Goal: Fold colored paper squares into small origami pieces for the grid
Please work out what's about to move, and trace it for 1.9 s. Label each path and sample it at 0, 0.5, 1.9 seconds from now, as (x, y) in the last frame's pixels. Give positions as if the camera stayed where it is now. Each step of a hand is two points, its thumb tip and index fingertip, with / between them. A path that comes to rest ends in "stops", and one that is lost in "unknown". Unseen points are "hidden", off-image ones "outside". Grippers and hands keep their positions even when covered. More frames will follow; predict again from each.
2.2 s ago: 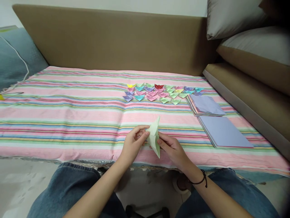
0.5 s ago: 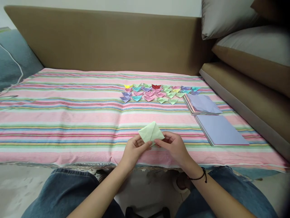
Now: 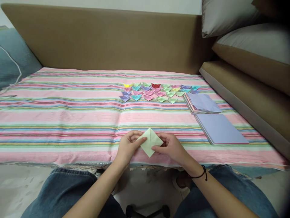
left hand: (149, 139)/(145, 136) (145, 141)/(148, 132) (151, 169)/(155, 148)
right hand: (152, 146)/(150, 139) (158, 139)/(155, 136) (153, 148)/(153, 142)

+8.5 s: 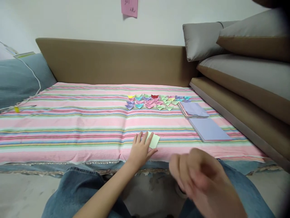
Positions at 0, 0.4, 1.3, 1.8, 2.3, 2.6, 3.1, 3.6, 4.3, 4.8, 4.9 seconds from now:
light green folded origami paper: (152, 140) (151, 140) (152, 140) (152, 140) (153, 140) (152, 136) (158, 142) (159, 144) stops
left hand: (156, 149)/(153, 134) (148, 143)/(146, 132) (146, 141)/(147, 141) (146, 142)/(148, 143) (148, 140)/(148, 141) (151, 141)/(149, 136) (153, 144)/(155, 136) (154, 143)/(154, 146) (152, 142)/(150, 144) stops
right hand: (184, 160)/(176, 168) (163, 132)/(163, 135) (159, 139)/(155, 136) (162, 141)/(156, 143) (160, 136)/(157, 131) (156, 138)/(156, 128) (158, 134)/(157, 127) (161, 143)/(161, 141) (162, 140)/(166, 144) stops

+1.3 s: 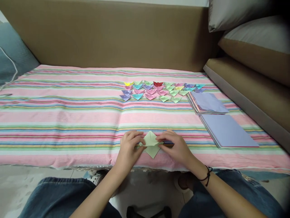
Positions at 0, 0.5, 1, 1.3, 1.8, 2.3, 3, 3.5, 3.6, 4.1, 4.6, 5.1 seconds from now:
light green folded origami paper: (151, 144) (152, 145) (153, 145) (151, 140) (159, 149) (160, 151) stops
left hand: (144, 145)/(145, 144) (143, 147)/(147, 148) (146, 145)/(146, 145) (150, 146)/(147, 139) (152, 151)/(155, 141) (153, 149)/(153, 151) (151, 146)/(149, 148) (151, 145)/(148, 149) (151, 145)/(148, 149) (151, 146)/(161, 139) (155, 146)/(160, 139) (156, 146)/(160, 139)
right hand: (161, 143)/(155, 139) (164, 146)/(157, 149) (162, 139)/(158, 132) (157, 142)/(157, 129) (160, 137)/(158, 127) (164, 151)/(163, 147) (165, 144)/(169, 149) (164, 144)/(170, 149) (164, 144)/(170, 149) (165, 144)/(172, 148) (165, 145)/(170, 142) (164, 146)/(169, 140)

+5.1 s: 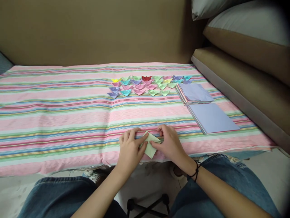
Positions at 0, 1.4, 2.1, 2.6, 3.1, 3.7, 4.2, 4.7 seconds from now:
light green folded origami paper: (151, 145) (150, 145) (149, 145) (150, 147) (150, 145) (148, 137) stops
left hand: (146, 141)/(149, 134) (142, 142)/(148, 135) (136, 140)/(142, 135) (144, 145)/(145, 144) (149, 146)/(142, 135) (142, 138)/(140, 133) (142, 140)/(141, 135) (139, 139)/(142, 132)
right hand: (154, 140)/(158, 134) (154, 139)/(149, 137) (154, 140)/(150, 133) (155, 144)/(150, 135) (152, 145)/(151, 130) (157, 137)/(157, 131) (156, 137)/(156, 132) (156, 137)/(152, 131)

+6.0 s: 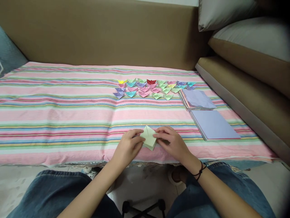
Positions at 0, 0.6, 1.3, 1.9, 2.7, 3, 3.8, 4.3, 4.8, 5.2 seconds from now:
light green folded origami paper: (149, 137) (153, 139) (149, 153) (149, 145) stops
left hand: (142, 141)/(146, 140) (152, 150)/(152, 144) (150, 142)/(154, 141) (147, 144)/(145, 143) (140, 147)/(144, 142) (144, 149)/(145, 143) (141, 140)/(138, 146) (141, 140)/(140, 143) (142, 140)/(149, 135) (142, 140)/(149, 135)
right hand: (159, 137)/(153, 136) (157, 138)/(158, 123) (155, 147)/(153, 127) (153, 138)/(155, 136) (155, 149)/(152, 142) (156, 145)/(153, 146) (154, 138)/(157, 142) (153, 137)/(158, 142) (155, 137)/(158, 137) (150, 141)/(155, 136)

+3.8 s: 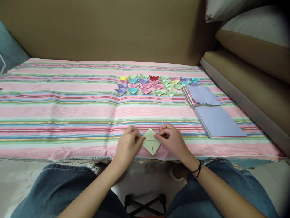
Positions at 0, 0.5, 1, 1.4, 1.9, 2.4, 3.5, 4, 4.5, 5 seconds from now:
left hand: (144, 137)/(141, 142) (143, 137)/(142, 140) (144, 137)/(151, 131) (144, 137)/(151, 132) (144, 137)/(151, 132) (144, 136)/(151, 132) (134, 141)/(145, 135) (136, 146)/(148, 144) (130, 144)/(140, 143) (145, 152)/(146, 141)
right hand: (156, 134)/(160, 139) (156, 134)/(161, 139) (157, 134)/(160, 134) (152, 138)/(157, 133) (160, 137)/(160, 132) (161, 134)/(154, 134) (159, 138)/(152, 136) (161, 137)/(154, 136) (164, 138)/(153, 139) (159, 142)/(149, 141)

